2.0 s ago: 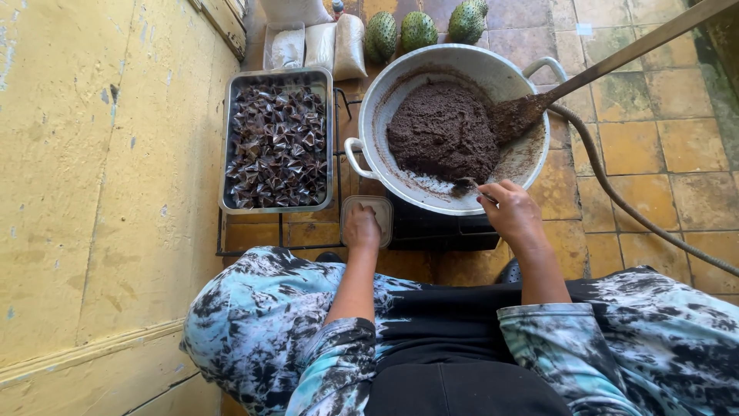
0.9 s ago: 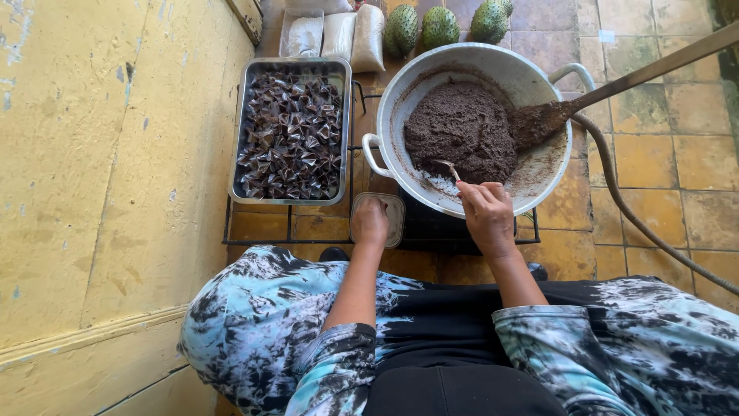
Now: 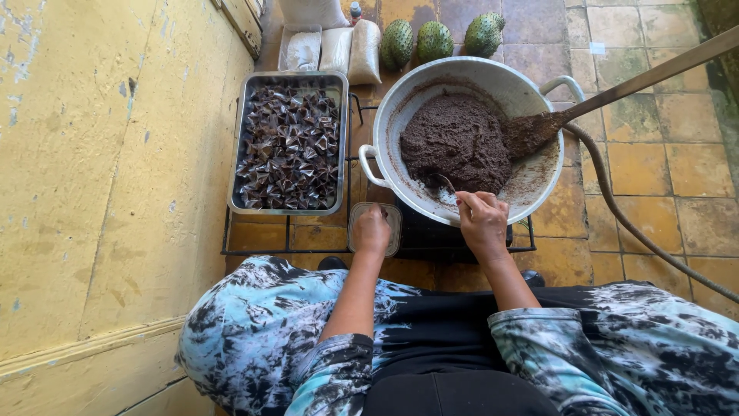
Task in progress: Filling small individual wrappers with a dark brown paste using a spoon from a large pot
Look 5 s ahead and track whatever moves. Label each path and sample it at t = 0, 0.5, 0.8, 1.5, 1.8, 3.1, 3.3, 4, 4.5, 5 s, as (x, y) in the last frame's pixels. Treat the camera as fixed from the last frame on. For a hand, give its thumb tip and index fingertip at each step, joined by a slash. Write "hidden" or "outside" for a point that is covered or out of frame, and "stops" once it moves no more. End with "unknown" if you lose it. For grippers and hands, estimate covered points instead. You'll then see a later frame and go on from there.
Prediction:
metal spoon: (450, 186) (454, 188) (453, 190) (460, 192) (457, 197) (469, 183) (473, 175) (452, 172) (446, 176) (452, 175)
small clear plastic wrapper: hidden hidden hidden hidden hidden (381, 183) (402, 176) (411, 169) (405, 168) (403, 167)
left hand: (378, 216)/(381, 216) (379, 218)/(385, 212) (382, 223)/(388, 222) (383, 225)/(387, 224) (373, 214)/(380, 207) (381, 191)/(389, 171) (399, 192)/(399, 166) (416, 182)/(404, 155) (409, 177)/(400, 155) (406, 179)/(393, 153)
right hand: (459, 201)/(458, 194) (465, 201)/(465, 195) (462, 201)/(462, 196) (473, 197)/(469, 197) (474, 202)/(468, 202) (505, 196)/(500, 191) (510, 197)/(502, 186) (482, 212)/(477, 192) (470, 220)/(468, 199) (479, 216)/(478, 198)

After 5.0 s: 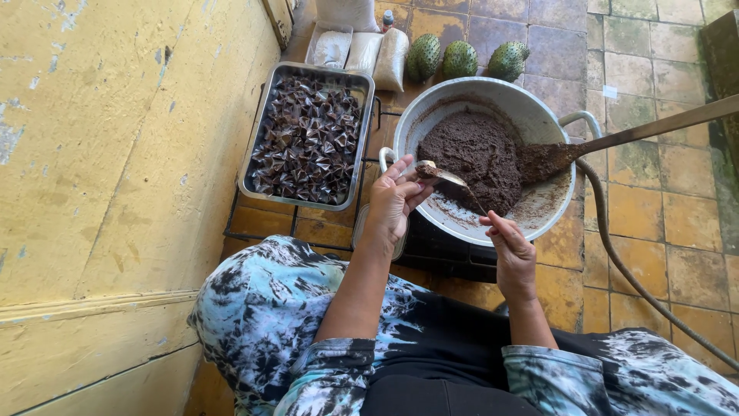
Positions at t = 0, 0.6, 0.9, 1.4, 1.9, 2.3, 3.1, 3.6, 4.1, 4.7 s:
metal spoon: (468, 188) (479, 188) (482, 184) (481, 189) (493, 179) (497, 226) (497, 212) stops
small clear plastic wrapper: (420, 173) (426, 174) (429, 181) (424, 179) (431, 185) (457, 201) (475, 221) (492, 225) (492, 221) (507, 235)
left hand: (423, 186)/(413, 159) (426, 190)/(415, 156) (432, 197)/(424, 159) (425, 192)/(414, 159) (428, 195)/(417, 162) (441, 195)/(444, 180) (461, 212)/(469, 211) (492, 235)/(497, 213) (488, 222)/(488, 206) (501, 236)/(510, 221)
right hand: (489, 231)/(491, 213) (504, 223)/(508, 207) (508, 222)/(510, 206) (509, 223)/(508, 209) (524, 220)/(522, 203) (498, 232)/(500, 221) (494, 228)/(486, 210) (510, 230)/(508, 212) (501, 231)/(509, 229) (521, 239)/(516, 208)

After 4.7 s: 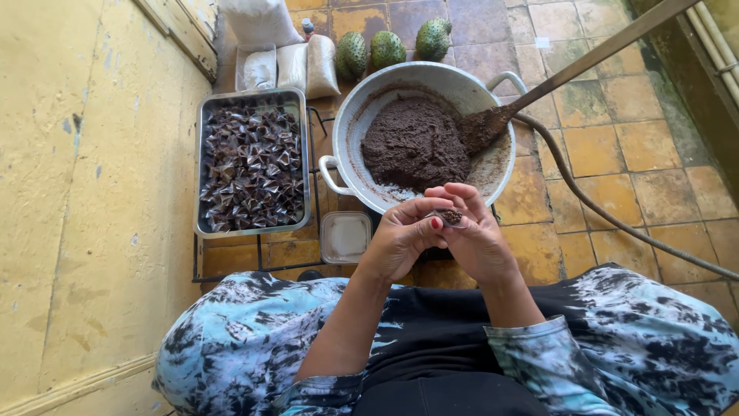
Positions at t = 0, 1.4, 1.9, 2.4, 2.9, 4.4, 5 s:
small clear plastic wrapper: (448, 216) (438, 206) (442, 220) (449, 222) (439, 203) (454, 214) (451, 211)
left hand: (441, 219)/(448, 201) (426, 192)/(438, 187) (436, 207)/(444, 199) (440, 210)/(441, 209) (430, 199)/(433, 190) (447, 212)/(448, 202) (446, 210)/(444, 196)
right hand: (460, 217)/(451, 187) (443, 213)/(453, 196) (456, 210)/(448, 207) (463, 206)/(453, 210) (448, 216)/(450, 193) (466, 209)/(461, 205) (466, 207)/(459, 203)

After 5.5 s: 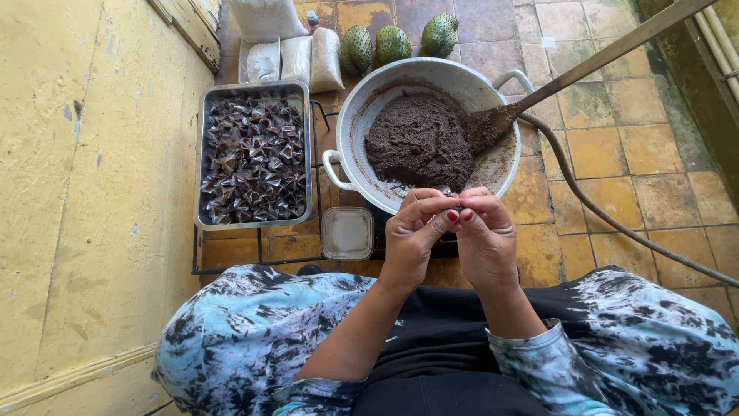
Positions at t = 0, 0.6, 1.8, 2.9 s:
small clear plastic wrapper: (458, 210) (457, 210) (256, 156) hidden
left hand: (453, 211)/(453, 198) (452, 212)/(452, 200) (256, 154)/(257, 155) (228, 340)/(205, 303)
right hand: (466, 208)/(464, 203) (461, 211)/(460, 207) (457, 200)/(448, 188) (435, 310)/(430, 289)

